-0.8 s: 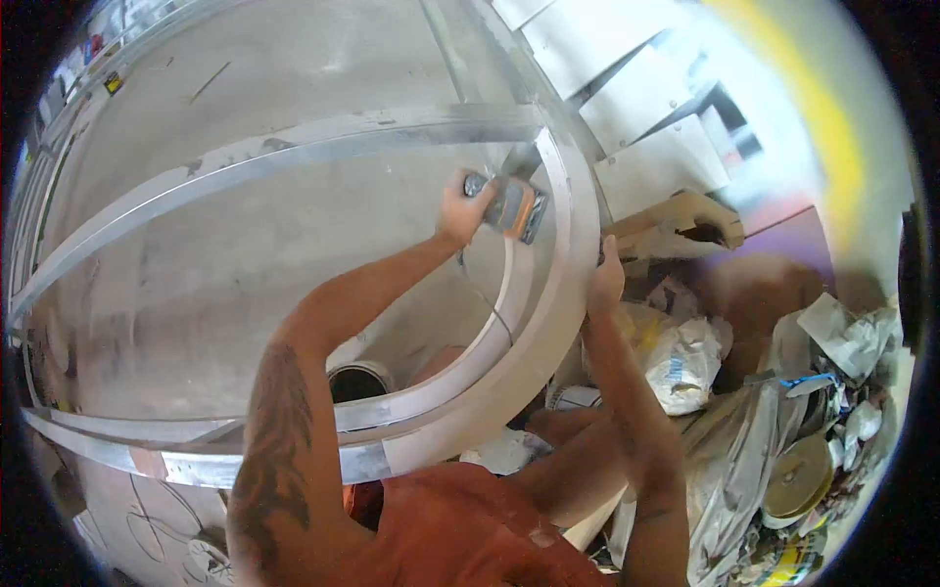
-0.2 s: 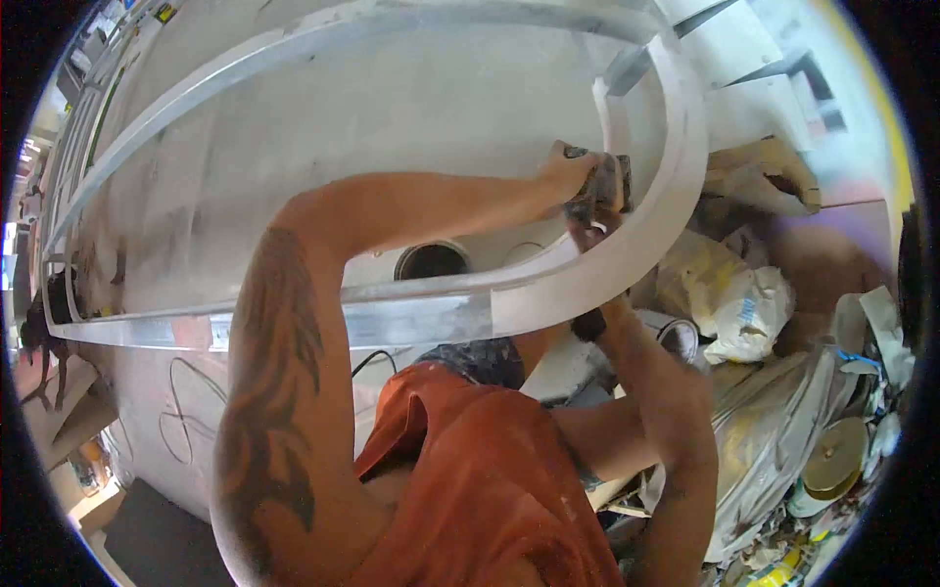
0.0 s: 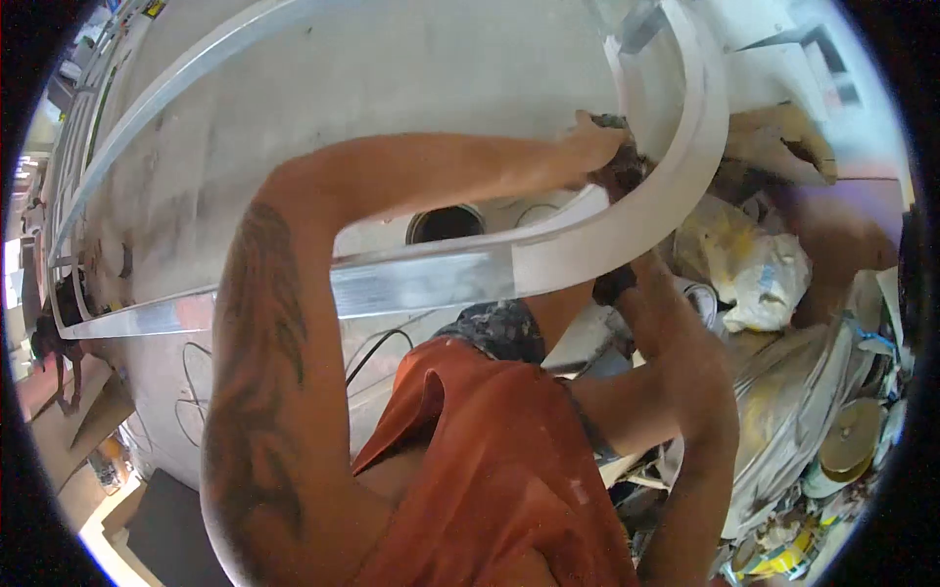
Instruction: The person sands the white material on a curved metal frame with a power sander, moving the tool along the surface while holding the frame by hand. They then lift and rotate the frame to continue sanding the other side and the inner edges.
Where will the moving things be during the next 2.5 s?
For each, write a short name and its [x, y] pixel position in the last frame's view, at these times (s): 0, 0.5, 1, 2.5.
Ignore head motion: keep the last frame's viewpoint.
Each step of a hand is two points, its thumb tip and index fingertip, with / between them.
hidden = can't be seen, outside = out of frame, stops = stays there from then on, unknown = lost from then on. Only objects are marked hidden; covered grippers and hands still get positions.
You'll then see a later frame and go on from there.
power sander: [618, 157] hidden hidden [387, 290]
left hand: [627, 128]/[604, 131] [506, 287]/[506, 241] [402, 307]/[401, 242] [365, 311]/[335, 253]

